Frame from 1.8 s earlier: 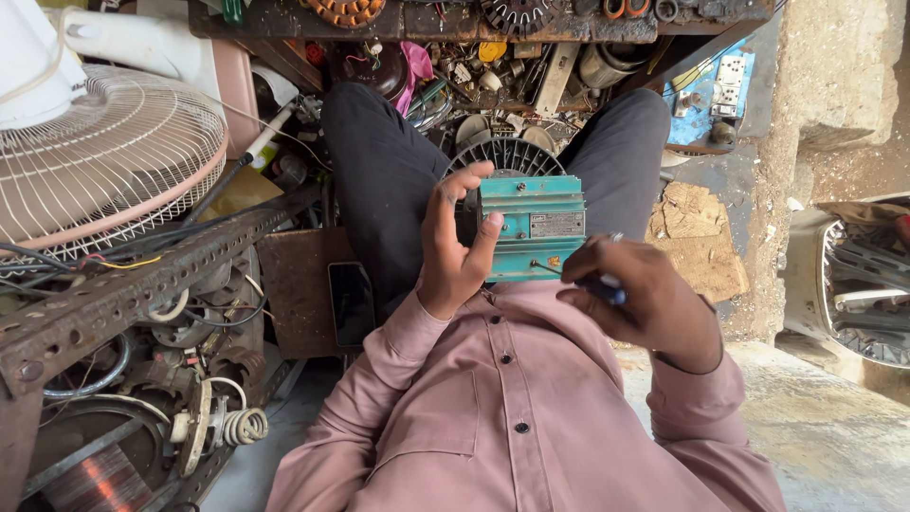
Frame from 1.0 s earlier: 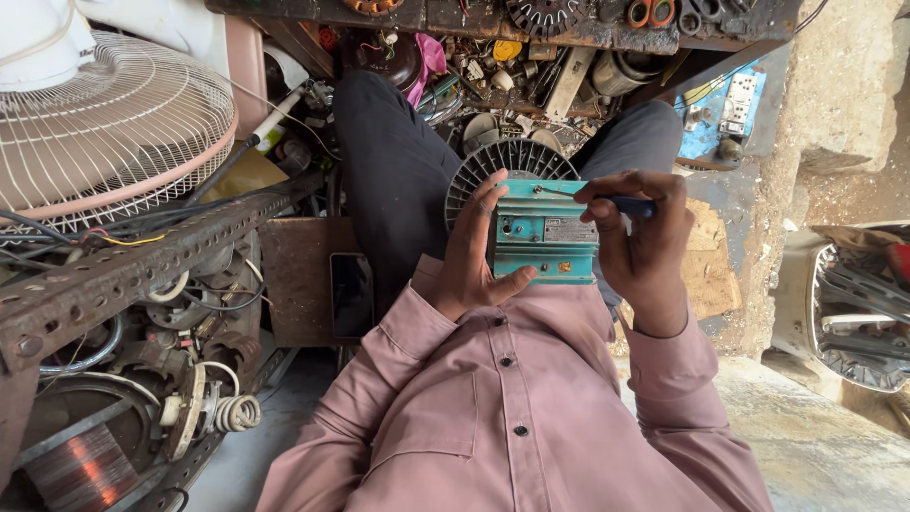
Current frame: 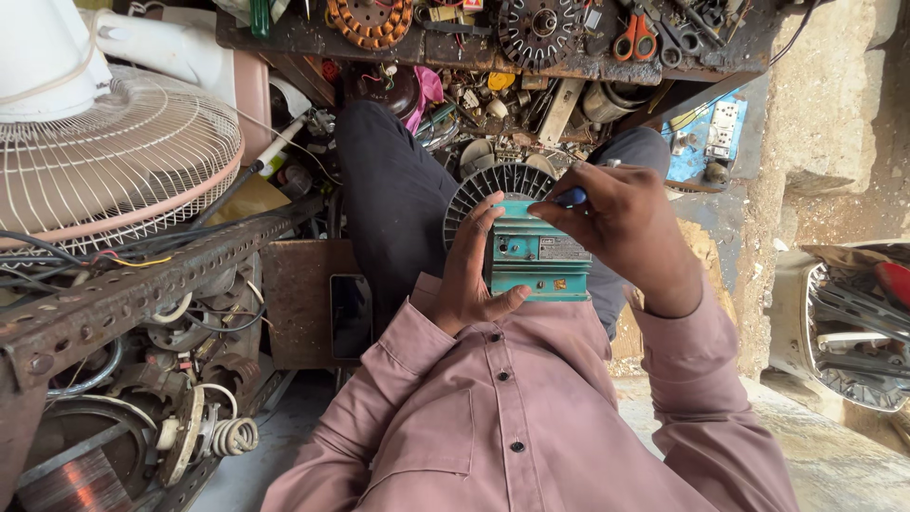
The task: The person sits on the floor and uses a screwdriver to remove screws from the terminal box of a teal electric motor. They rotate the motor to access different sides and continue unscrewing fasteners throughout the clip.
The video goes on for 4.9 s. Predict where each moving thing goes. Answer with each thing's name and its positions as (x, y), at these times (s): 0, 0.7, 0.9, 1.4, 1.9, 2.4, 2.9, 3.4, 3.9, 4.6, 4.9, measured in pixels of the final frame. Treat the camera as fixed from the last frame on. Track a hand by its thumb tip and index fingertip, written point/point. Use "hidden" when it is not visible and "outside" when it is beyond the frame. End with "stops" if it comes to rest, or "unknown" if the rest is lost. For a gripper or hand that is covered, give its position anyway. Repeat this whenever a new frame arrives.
blue-handled screwdriver: (563, 201) (570, 184) (566, 193) (557, 199) (575, 190) (570, 193) (586, 181) (569, 177) (591, 186) (570, 189) (612, 202)
right hand: (539, 211)/(563, 199) (558, 188)/(572, 156) (554, 196)/(570, 185) (527, 207)/(546, 204) (609, 155)/(574, 206) (615, 148)/(593, 192) (607, 146)/(597, 188) (580, 167)/(593, 198) (642, 142)/(602, 184) (596, 170)/(607, 192) (654, 197)/(634, 205)

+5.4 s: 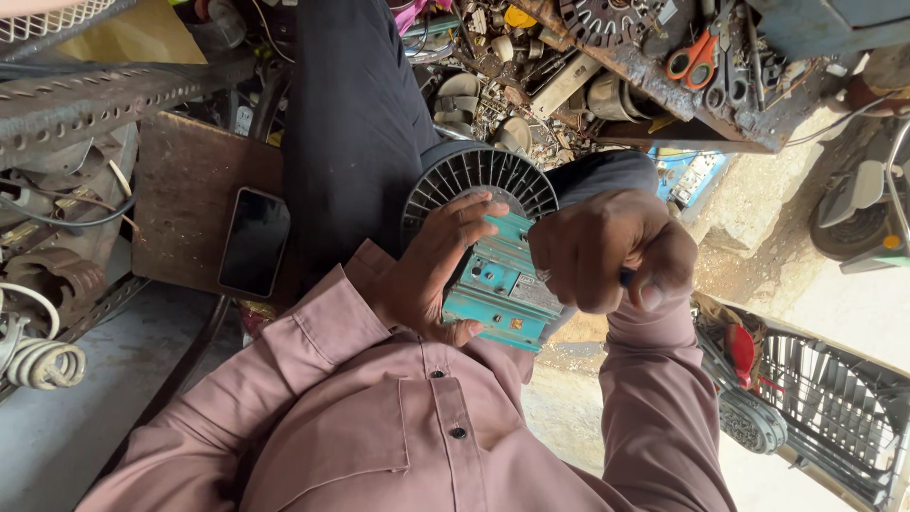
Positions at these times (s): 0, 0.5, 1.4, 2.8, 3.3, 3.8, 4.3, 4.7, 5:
blue-handled screwdriver: (614, 272) (614, 255) (589, 245) (604, 276) (610, 261) (624, 335) (545, 345) (538, 346) (519, 340)
right hand: (658, 305)/(631, 277) (660, 249)/(634, 246) (619, 275)/(611, 277) (661, 311)/(603, 319) (734, 266)/(644, 288) (754, 396)/(674, 376) (649, 456)/(587, 423) (626, 453)/(571, 417) (595, 453)/(551, 418)

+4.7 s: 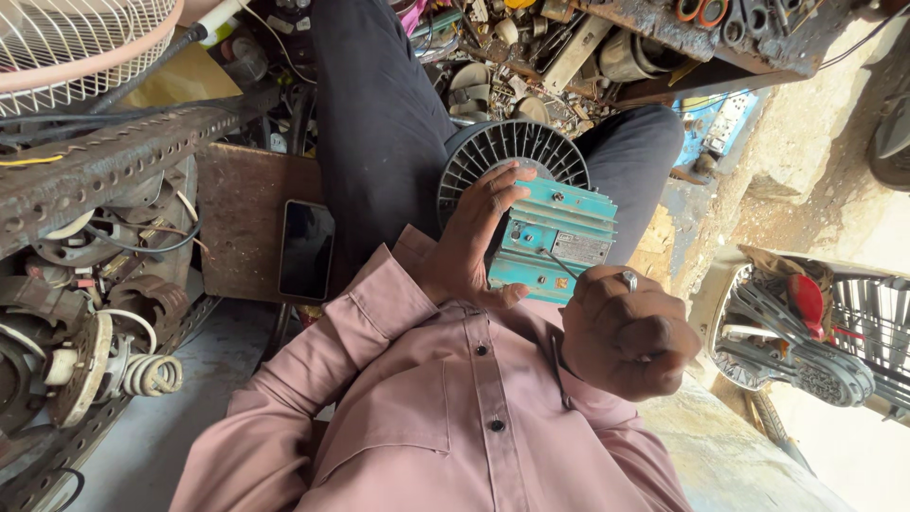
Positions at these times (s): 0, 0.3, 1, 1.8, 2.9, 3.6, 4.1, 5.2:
teal electric motor: (540, 228) (541, 227) (540, 202) (531, 196) (539, 248) (540, 245) stops
blue-handled screwdriver: (589, 287) (569, 282) (522, 312) (560, 223) (606, 254) (597, 260) (611, 277) hidden
left hand: (531, 287)/(524, 188) (527, 289)/(522, 188) (526, 245)/(517, 164) (554, 236)/(569, 195) (571, 251)/(597, 217) (565, 255)/(584, 220) (564, 274)/(586, 215) (562, 267)/(587, 204)
right hand: (691, 368)/(631, 352) (660, 370)/(611, 355) (512, 343)/(538, 324) (556, 243)/(563, 228) (582, 268)/(611, 237) (575, 268)/(599, 246) (579, 293)/(566, 255) (555, 310)/(573, 265)

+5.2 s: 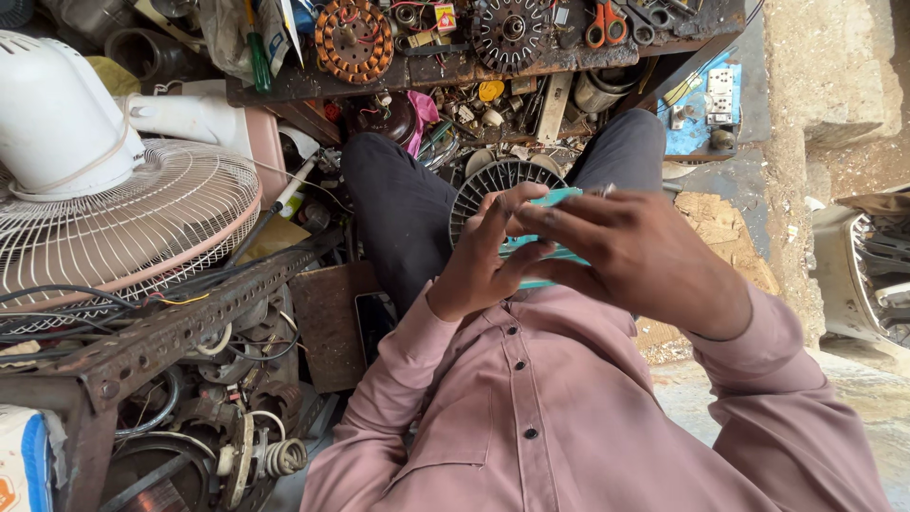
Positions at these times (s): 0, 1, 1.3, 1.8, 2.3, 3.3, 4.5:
blue-handled screwdriver: hidden (572, 232) (555, 238) hidden hidden hidden (626, 224)
left hand: (553, 246)/(544, 189) (510, 246)/(516, 227) (502, 259)/(510, 222) (531, 269)/(522, 236) (530, 266)/(532, 236) (536, 257)/(525, 245) (472, 247)/(471, 240)
right hand: (535, 266)/(531, 226) (579, 264)/(552, 249) (568, 264)/(561, 226) (589, 267)/(522, 247) (552, 266)/(484, 223) (569, 257)/(526, 230) (647, 226)/(640, 230)

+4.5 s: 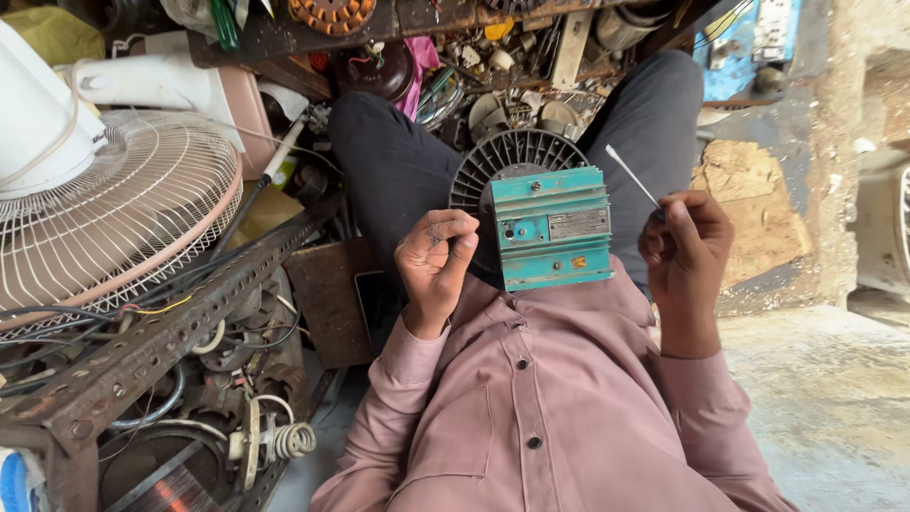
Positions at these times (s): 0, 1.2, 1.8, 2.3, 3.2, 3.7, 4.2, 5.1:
blue-handled screwdriver: (651, 202) (614, 201) (614, 200) (618, 199) (653, 221) (598, 241) (582, 243) (577, 245)
left hand: (474, 234)/(472, 227) (494, 234)/(511, 209) (493, 243)/(511, 227) (490, 243)/(514, 223) (491, 228)/(505, 184) (502, 225)/(525, 167) (497, 224)/(526, 170) (497, 219)/(531, 186)
right hand: (676, 206)/(668, 210) (627, 189)/(625, 196) (627, 188)/(625, 195) (629, 185)/(627, 192) (648, 220)/(653, 214) (619, 262)/(612, 246) (592, 256)/(587, 242) (582, 264)/(578, 242)

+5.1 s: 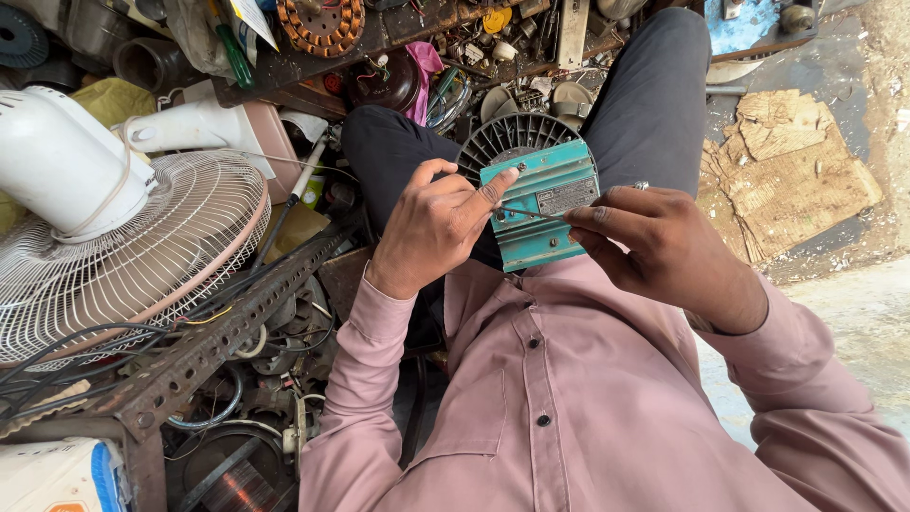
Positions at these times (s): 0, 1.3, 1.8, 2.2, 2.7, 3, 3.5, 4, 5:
teal electric motor: (540, 196) (539, 192) (539, 191) (536, 193) (529, 193) (526, 191) (506, 163) (498, 158) (528, 194)
blue-handled screwdriver: (566, 219) (564, 215) (564, 214) (561, 215) (541, 212) (528, 209) (495, 203) (540, 184) (639, 140)
left hand: (492, 205)/(517, 168) (484, 202)/(512, 167) (486, 203)/(512, 166) (491, 205)/(512, 159) (496, 203)/(513, 155) (497, 201)/(516, 157) (490, 198)/(512, 160) (486, 200)/(487, 198) (461, 194)/(457, 187)
right hand: (575, 237)/(566, 215) (575, 235)/(567, 212) (572, 233)/(567, 210) (573, 237)/(568, 216) (585, 241)/(543, 217) (569, 244)/(549, 219) (540, 228)/(524, 215) (509, 230)/(508, 203) (603, 147)/(628, 138)

